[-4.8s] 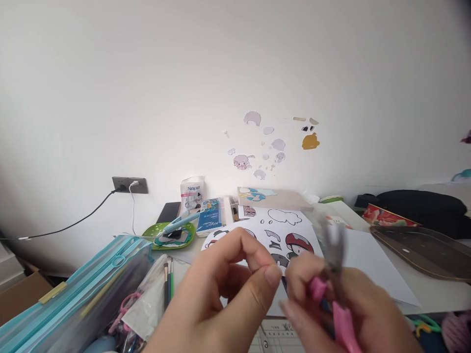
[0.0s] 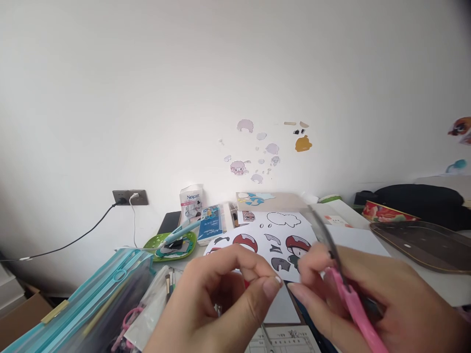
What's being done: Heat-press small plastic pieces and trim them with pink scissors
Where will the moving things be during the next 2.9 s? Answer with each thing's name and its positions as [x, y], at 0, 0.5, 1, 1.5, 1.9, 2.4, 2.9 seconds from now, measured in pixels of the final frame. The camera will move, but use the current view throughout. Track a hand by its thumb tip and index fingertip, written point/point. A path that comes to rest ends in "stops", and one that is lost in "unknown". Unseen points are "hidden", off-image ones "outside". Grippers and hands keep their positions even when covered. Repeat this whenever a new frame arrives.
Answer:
pink-handled scissors: [343, 281] [346, 312] [337, 315] [339, 322] [334, 320] [325, 310] hidden
tiny plastic piece: [280, 280] [281, 277] [281, 268] [277, 263] [275, 261] [273, 265] [265, 256]
left hand: [292, 273]/[277, 302] [293, 278]/[283, 296] [287, 266]/[287, 288] [289, 259]/[293, 296] [296, 271]/[283, 294] [279, 256]/[277, 284] [279, 253]/[268, 270]
right hand: [286, 271]/[285, 266] [299, 277]/[275, 269] [293, 269]/[281, 264] [294, 276]/[282, 262] [296, 270]/[279, 265] [289, 264]/[278, 267] unknown

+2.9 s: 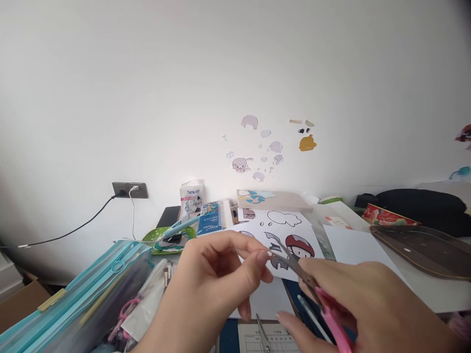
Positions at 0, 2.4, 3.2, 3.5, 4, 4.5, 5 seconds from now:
pink-handled scissors: hidden [312, 301] [370, 295] [360, 299] [366, 320] [356, 318] [369, 322]
tiny plastic piece: [269, 254] [274, 264] [284, 273] [286, 277] [286, 274] stops
left hand: [284, 252]/[272, 268] [280, 258]/[279, 284] [301, 279]/[282, 298] [314, 290]/[295, 304] [303, 281]/[294, 300] [297, 278]/[300, 297] [294, 289]/[288, 307]

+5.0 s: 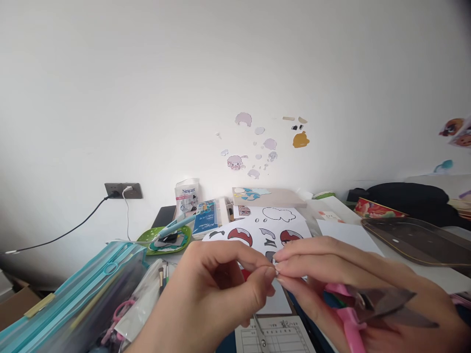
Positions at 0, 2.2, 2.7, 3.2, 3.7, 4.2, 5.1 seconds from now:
pink-handled scissors: [356, 312] [302, 296] [303, 296] [303, 292] [345, 282] [347, 303] [315, 294]
tiny plastic piece: [274, 267] [262, 262] [263, 261] [265, 261] [268, 267] [271, 271] [262, 255]
left hand: [285, 282]/[280, 301] [260, 260]/[261, 297] [255, 256]/[258, 303] [254, 254]/[261, 296] [266, 250]/[263, 277] [281, 267]/[269, 290] [262, 248]/[262, 276]
right hand: [292, 268]/[283, 277] [277, 280]/[300, 304] [296, 285]/[303, 312] [292, 283]/[313, 321] [284, 268]/[275, 257] [286, 268]/[272, 265] unknown

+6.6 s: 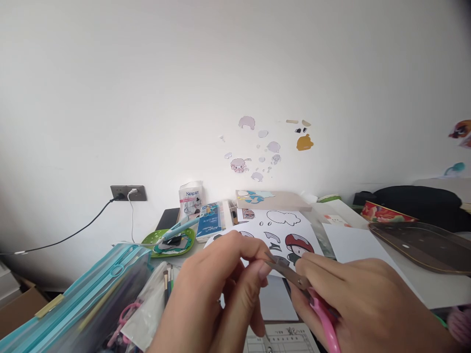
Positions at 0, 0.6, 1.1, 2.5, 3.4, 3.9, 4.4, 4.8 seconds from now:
pink-handled scissors: [312, 296] [324, 282] [312, 311] outside stops
tiny plastic piece: [271, 264] [269, 261] [250, 247] [286, 296] [293, 239] [291, 241] [290, 247] [277, 290]
left hand: [264, 257]/[275, 292] [272, 246]/[263, 275] [252, 240]/[243, 264] [290, 300]/[291, 311] unknown
right hand: [299, 278]/[312, 310] [293, 282]/[337, 312] [315, 337]/[304, 321] [297, 299]/[286, 300] [297, 237]/[294, 237] [295, 238]/[293, 238] [294, 246]/[292, 248] [283, 285]/[278, 288]

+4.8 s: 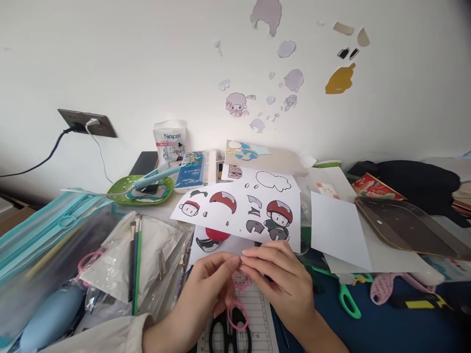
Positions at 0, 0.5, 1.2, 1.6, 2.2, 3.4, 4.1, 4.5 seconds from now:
black tweezers: hidden hidden [268, 316] [268, 316] [277, 300] [315, 342] [257, 215] [274, 213]
left hand: [245, 252]/[242, 274] [235, 261]/[233, 284] [235, 242]/[234, 255] [233, 241]/[234, 253] [236, 239]/[236, 252] [244, 247]/[244, 263] [238, 233]/[236, 246] [242, 238]/[240, 254]
right hand: [248, 258]/[242, 262] [243, 250]/[235, 247] [246, 230]/[244, 232] [244, 231]/[242, 234] [269, 282]/[279, 297] [311, 309]/[299, 287] [278, 226]/[276, 215] [284, 219]/[287, 217]

